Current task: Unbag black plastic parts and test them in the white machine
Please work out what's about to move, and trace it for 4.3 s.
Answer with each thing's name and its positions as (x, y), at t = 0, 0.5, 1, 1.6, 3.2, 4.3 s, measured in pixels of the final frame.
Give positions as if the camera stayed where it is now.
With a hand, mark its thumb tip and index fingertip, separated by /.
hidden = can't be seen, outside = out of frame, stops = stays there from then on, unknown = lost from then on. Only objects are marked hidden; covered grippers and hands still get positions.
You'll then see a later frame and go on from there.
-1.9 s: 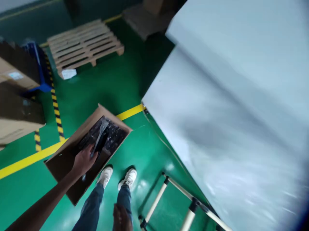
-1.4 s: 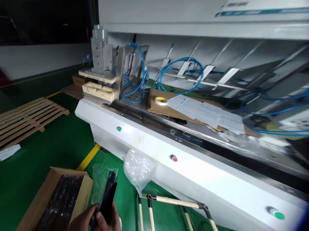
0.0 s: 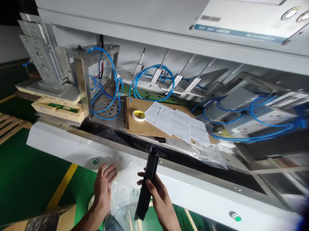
long black plastic part: (147, 183) (154, 169) (168, 163) (115, 157) (59, 99) (69, 108)
left hand: (103, 167)/(106, 164) (116, 170)/(116, 168) (122, 168)/(120, 169) (97, 176)/(100, 166) (55, 135)/(58, 133) (89, 182)/(94, 170)
right hand: (145, 177)/(139, 173) (150, 162)/(147, 162) (164, 163)/(160, 160) (119, 160)/(119, 149) (63, 96)/(68, 98) (134, 185)/(132, 179)

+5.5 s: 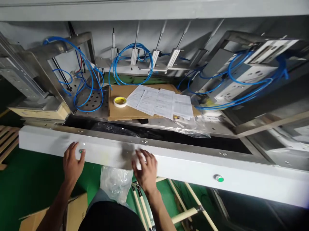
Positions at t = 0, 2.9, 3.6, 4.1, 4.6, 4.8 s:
right hand: (137, 160)/(137, 151) (94, 226)/(96, 225) outside outside outside outside

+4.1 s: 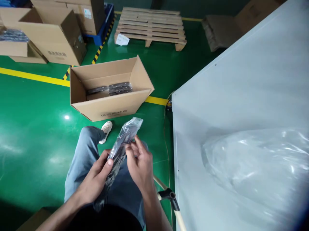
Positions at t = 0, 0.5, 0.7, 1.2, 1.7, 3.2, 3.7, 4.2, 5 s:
long black plastic part: (115, 164) (111, 166) (114, 151) (109, 151) (109, 159) (115, 185) (112, 166) (99, 155) (109, 181)
clear plastic bag: (119, 156) (118, 159) (119, 145) (115, 144) (114, 157) (127, 185) (124, 164) (109, 154) (124, 185)
left hand: (112, 157)/(115, 150) (105, 155)/(107, 149) (110, 154)/(113, 149) (103, 144)/(110, 143) (103, 139)/(115, 149) (126, 173)/(127, 165) (121, 156)/(117, 152) (103, 135)/(111, 146) (116, 167)/(115, 163)
right hand: (127, 144)/(125, 138) (138, 145)/(137, 147) (126, 154)/(132, 146) (123, 160)/(124, 161) (124, 168)/(122, 165) (165, 158)/(153, 148) (154, 161)/(155, 145) (126, 171)/(123, 178) (158, 148)/(149, 145)

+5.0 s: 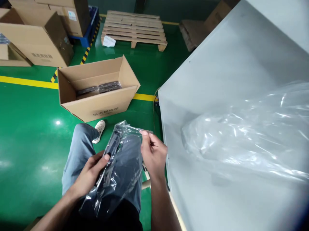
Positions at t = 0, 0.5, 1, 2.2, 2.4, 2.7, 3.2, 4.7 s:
long black plastic part: (104, 168) (97, 174) (103, 170) (103, 169) (108, 164) (113, 157) (104, 159) (104, 152)
clear plastic bag: (117, 168) (113, 171) (118, 171) (123, 167) (127, 165) (131, 157) (127, 154) (106, 141)
left hand: (109, 153)/(109, 153) (100, 150)/(112, 156) (104, 153)/(114, 162) (109, 137)/(115, 153) unknown
right hand: (143, 131)/(137, 132) (146, 132)/(139, 138) (151, 139)/(142, 144) (164, 143)/(153, 143) (163, 141)/(155, 142) (166, 142)/(159, 142) (171, 139)/(164, 141) (136, 130)/(135, 136)

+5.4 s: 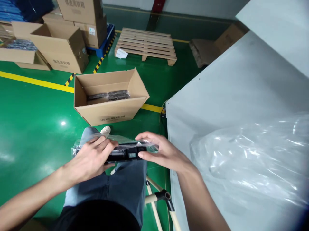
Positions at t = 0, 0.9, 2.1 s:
long black plastic part: (111, 153) (120, 162) (123, 129)
clear plastic bag: (116, 146) (122, 148) (124, 126)
left hand: (112, 160)/(117, 146) (109, 132)/(109, 140) (111, 142)/(112, 137)
right hand: (137, 151)/(135, 141) (143, 153)/(138, 139) (137, 105)/(135, 109)

